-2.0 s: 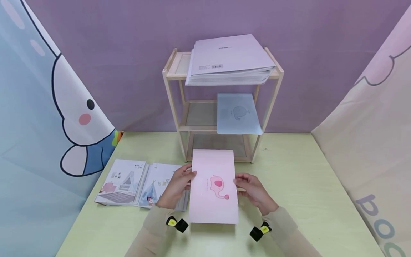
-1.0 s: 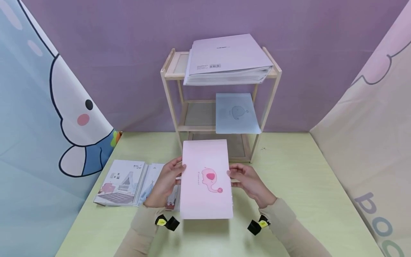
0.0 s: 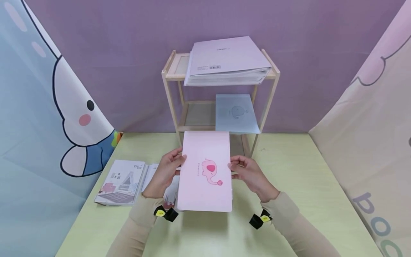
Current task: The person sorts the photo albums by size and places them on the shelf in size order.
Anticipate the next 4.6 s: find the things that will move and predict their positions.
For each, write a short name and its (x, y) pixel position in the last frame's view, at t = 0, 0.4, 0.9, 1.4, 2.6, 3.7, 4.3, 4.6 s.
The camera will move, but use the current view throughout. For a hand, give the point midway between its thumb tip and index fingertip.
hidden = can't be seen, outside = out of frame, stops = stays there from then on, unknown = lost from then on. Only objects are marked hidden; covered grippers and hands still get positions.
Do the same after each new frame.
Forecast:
pink elephant photo album: (205, 170) (204, 171) (205, 167) (208, 159) (213, 136) (214, 126) (213, 124) (213, 122)
left hand: (183, 152) (182, 152) (184, 149) (186, 143) (189, 125) (190, 116) stops
right hand: (227, 164) (226, 165) (228, 161) (230, 152) (233, 129) (235, 120) (233, 118) (232, 117)

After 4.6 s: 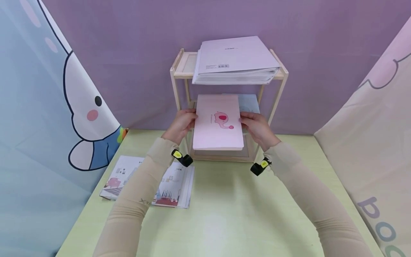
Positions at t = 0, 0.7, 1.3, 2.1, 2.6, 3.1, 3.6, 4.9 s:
pink elephant photo album: (218, 121) (218, 119) (218, 118) (218, 115) (219, 113) (217, 112) (215, 111) (210, 111)
right hand: (238, 116) (237, 114) (237, 114) (237, 110) (237, 108) (235, 106) (233, 106) (225, 107)

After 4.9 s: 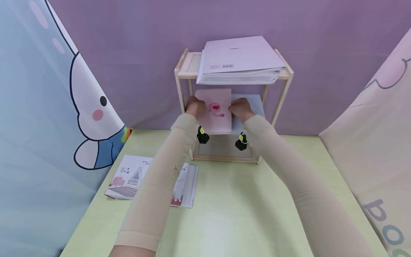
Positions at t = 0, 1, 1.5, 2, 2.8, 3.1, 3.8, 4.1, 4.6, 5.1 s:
right hand: (229, 107) (227, 108) (226, 109) (227, 112) (226, 114) (225, 112) (235, 112) (235, 118) (239, 127) (238, 148)

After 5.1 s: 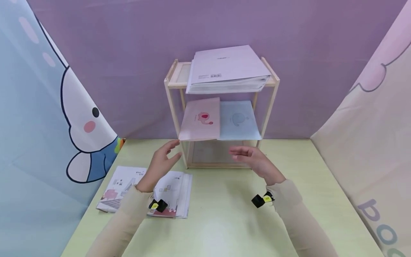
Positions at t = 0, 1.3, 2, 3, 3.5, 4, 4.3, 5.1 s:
left hand: (179, 147) (159, 172) (151, 178) (151, 182) (152, 183) stops
right hand: (230, 154) (214, 187) (204, 194) (191, 192) (189, 191) (190, 191) stops

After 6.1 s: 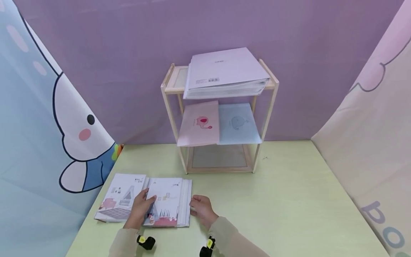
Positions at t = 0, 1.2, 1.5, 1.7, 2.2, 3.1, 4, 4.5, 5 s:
small white album stack with tent cover: (167, 202) (185, 196) (189, 197) (192, 196) (197, 195) (208, 189) (211, 183) (211, 179) (211, 176)
left hand: (150, 193) (167, 187) (170, 187) (173, 187) (177, 186) (187, 181) (190, 178) (190, 175) (190, 172)
right hand: (190, 201) (204, 198) (208, 198) (211, 197) (217, 196) (227, 191) (230, 184) (229, 181) (229, 177)

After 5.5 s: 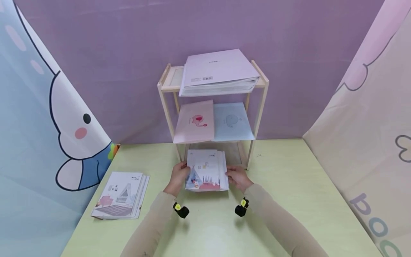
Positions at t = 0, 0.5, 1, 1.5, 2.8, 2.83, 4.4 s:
small white album stack with tent cover: (207, 170) (207, 167) (208, 162) (208, 159) (208, 156) (208, 155) (204, 153)
left hand: (187, 165) (188, 163) (190, 159) (191, 157) unknown
right hand: (224, 171) (224, 168) (223, 163) (223, 160) (221, 157) (221, 157) (212, 156)

